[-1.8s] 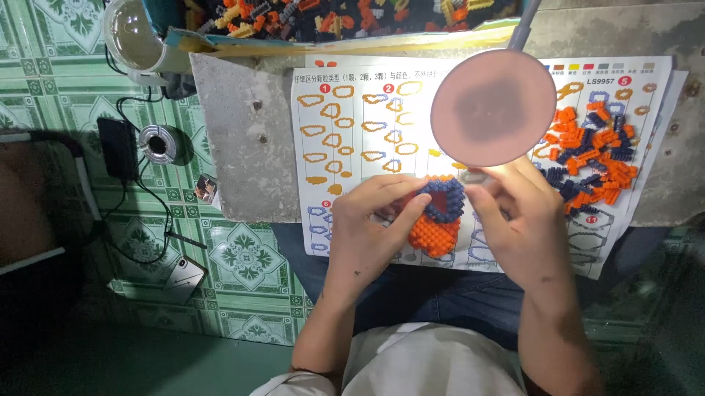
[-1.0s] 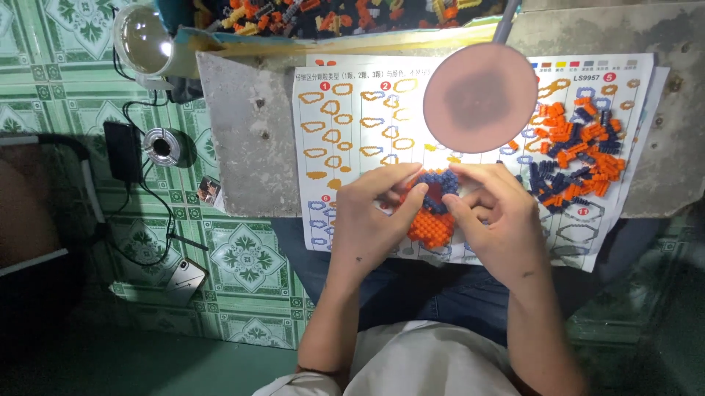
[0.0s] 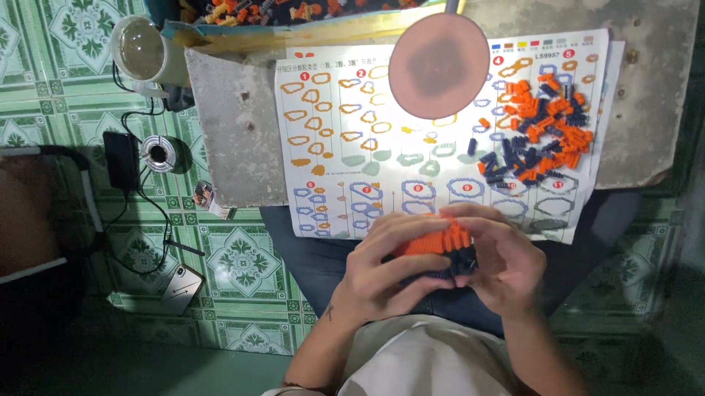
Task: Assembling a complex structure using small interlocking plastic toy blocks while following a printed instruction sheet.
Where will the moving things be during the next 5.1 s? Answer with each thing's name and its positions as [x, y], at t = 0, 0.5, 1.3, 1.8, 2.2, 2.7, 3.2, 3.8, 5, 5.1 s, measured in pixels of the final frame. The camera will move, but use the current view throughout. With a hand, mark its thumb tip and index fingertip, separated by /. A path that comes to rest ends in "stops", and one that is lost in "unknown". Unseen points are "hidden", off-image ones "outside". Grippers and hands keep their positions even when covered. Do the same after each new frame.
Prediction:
orange and navy block model: [438, 249] [440, 270] [449, 284] [422, 264] [426, 259] [431, 265] [433, 272] [425, 269] [455, 319] [456, 325]
navy block ring: [456, 264] [454, 288] [450, 300] [428, 278] [431, 270] [437, 278] [437, 282] [430, 283] [460, 348] [459, 350]
left hand: [452, 281]/[452, 261] [453, 303]/[446, 288] [449, 321]/[448, 273] [430, 301]/[424, 270] [430, 285]/[430, 261] [430, 298]/[435, 268] [428, 297]/[434, 271] [435, 305]/[434, 297] [450, 357]/[443, 345] [456, 363]/[441, 307]
right hand: [452, 280]/[459, 218] [453, 294]/[465, 252] [445, 323]/[456, 257] [426, 298]/[435, 231] [433, 279]/[439, 232] [430, 292]/[438, 232] [441, 301]/[438, 230] [435, 291]/[442, 245] [458, 336]/[474, 316] [465, 347]/[485, 319]

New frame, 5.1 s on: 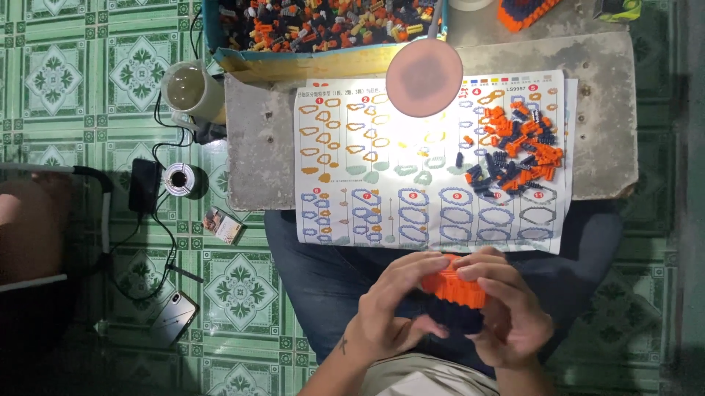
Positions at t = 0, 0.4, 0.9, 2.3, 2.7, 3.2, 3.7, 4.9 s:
orange and navy block model: [452, 291] [447, 298] [454, 305] [428, 273] [430, 267] [432, 266] [413, 234] [408, 227]
navy block ring: [455, 317] [459, 314] [455, 324] [441, 285] [442, 278] [446, 276] [427, 248] [434, 233]
left hand: [453, 330]/[436, 267] [453, 332]/[449, 282] [460, 349]/[454, 291] [438, 308]/[423, 258] [437, 299]/[425, 253] [441, 299]/[428, 252] [424, 261]/[411, 215] [423, 253]/[402, 202]
right hand: [462, 323]/[478, 283] [452, 335]/[456, 275] [465, 340]/[471, 310] [455, 296]/[464, 288] [457, 287]/[464, 285] [455, 293]/[476, 283] [437, 255]/[433, 230] [440, 248]/[427, 198]

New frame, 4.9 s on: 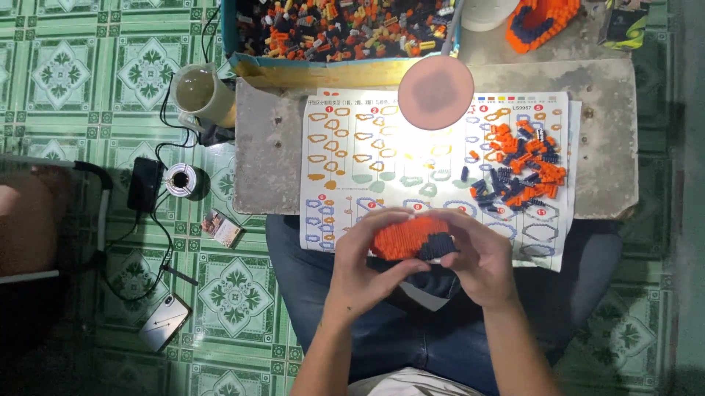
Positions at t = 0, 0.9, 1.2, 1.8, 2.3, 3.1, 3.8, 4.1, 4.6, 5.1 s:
orange and navy block model: [412, 239] [430, 281] [438, 291] [434, 282] [419, 273] [427, 286] [424, 292] [423, 292] [430, 270] [431, 278]
navy block ring: [437, 246] [460, 293] [486, 290] [477, 281] [458, 287] [459, 305] [460, 311] [459, 315] [452, 305] [449, 305]
left hand: [426, 265]/[409, 214] [440, 309]/[425, 260] [452, 319]/[431, 256] [456, 308]/[435, 258] [451, 305]/[397, 250] [451, 330]/[400, 266] [450, 344]/[413, 267] [445, 348]/[412, 262] [431, 312]/[401, 227] [451, 316]/[416, 263]
right hand: [443, 261]/[431, 213] [449, 323]/[447, 256] [488, 312]/[461, 256] [478, 304]/[458, 253] [486, 303]/[454, 245] [489, 315]/[479, 263] [490, 290]/[448, 270] [491, 296]/[452, 274] [475, 304]/[474, 271] [473, 309]/[475, 269]

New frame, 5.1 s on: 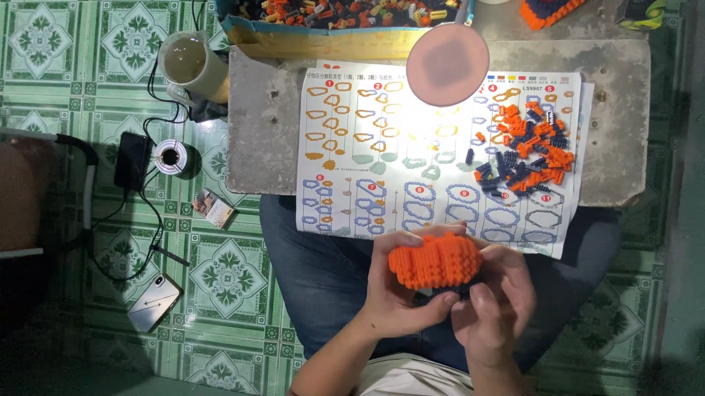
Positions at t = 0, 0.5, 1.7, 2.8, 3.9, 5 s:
orange and navy block model: [434, 263] [435, 274] [444, 291] [401, 213] [378, 156] [374, 157]
navy block ring: [453, 290] [457, 301] [469, 318] [420, 194] [404, 156] [404, 158]
left hand: [455, 301]/[421, 246] [440, 308]/[409, 250] [445, 322]/[445, 304] [403, 233]/[410, 188] [406, 165]/[402, 127] [405, 169]/[406, 141]
right hand: [476, 295]/[479, 254] [449, 311]/[486, 257] [442, 328]/[463, 292] [418, 190]/[409, 168] [444, 231]/[440, 214] [441, 214]/[437, 197]

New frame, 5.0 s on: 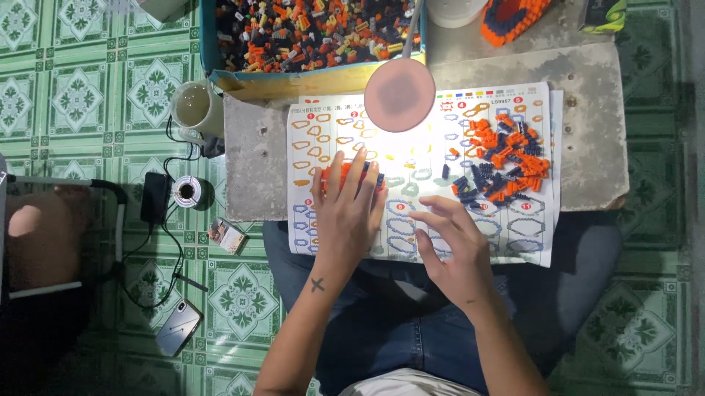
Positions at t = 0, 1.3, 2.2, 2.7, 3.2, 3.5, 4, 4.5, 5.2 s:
orange and navy block model: [350, 180] [666, 271] hidden hidden hidden hidden hidden hidden hidden
desk lamp with round pink head: [399, 95] [399, 95] [399, 95] [399, 95] [399, 95] [399, 95] [397, 103] [417, 59] [439, 37]
navy block ring: [379, 179] [676, 295] hidden hidden hidden hidden hidden hidden hidden
left hand: [383, 189]/[378, 163] [394, 236]/[394, 213] [349, 214]/[348, 198] [348, 204]/[350, 188] [354, 187]/[361, 175] [373, 184]/[361, 138] [383, 150]/[402, 90] [394, 85]/[414, 32] [364, 105]/[358, 43]
right hand: [412, 232]/[407, 215] outside/[695, 279] [608, 284]/[614, 276] [609, 281]/[620, 274] [629, 267]/[638, 268] [599, 286]/[604, 276] [656, 154]/[662, 126] [468, 37]/outside [458, 35]/outside

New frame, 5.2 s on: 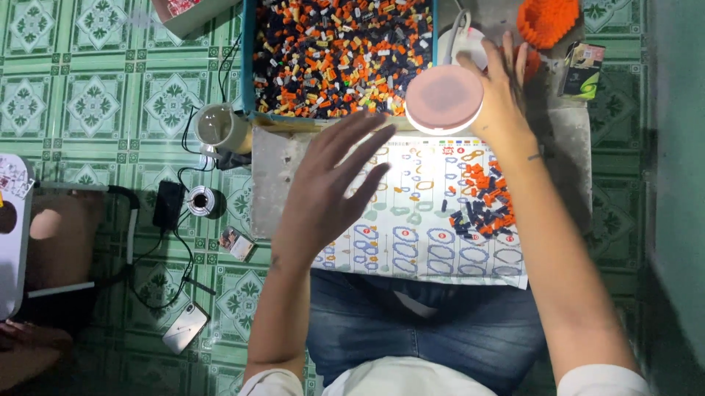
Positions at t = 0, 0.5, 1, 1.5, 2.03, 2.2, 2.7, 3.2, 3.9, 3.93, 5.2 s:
orange and navy block model: hidden hidden hidden [574, 301] [413, 298] [412, 296] [411, 290] [404, 281] [405, 280] [406, 281] [365, 228]
desk lamp with round pink head: [444, 99] [438, 114] stops
navy block ring: hidden hidden hidden [608, 317] [430, 284] [427, 281] [423, 274] [418, 273] [423, 287] [425, 288] [448, 286]
left hand: [389, 166]/[392, 127] [321, 286]/[324, 285] [354, 303]/[357, 301] [390, 317]/[397, 300] [402, 338]/[404, 276] [408, 340]/[403, 273] [412, 328]/[398, 272] [404, 313]/[396, 267] [408, 303]/[400, 290] [408, 304]/[400, 291] [362, 230]/[357, 212]
right hand: [459, 96]/[460, 59] [597, 329]/[623, 329] [569, 349]/[580, 341] [579, 338]/[613, 298] [430, 308]/[436, 265] [428, 304]/[434, 263] [428, 295]/[434, 256] [420, 299]/[428, 260] [425, 296]/[438, 281] [426, 296]/[439, 282] [456, 287]/[459, 279]

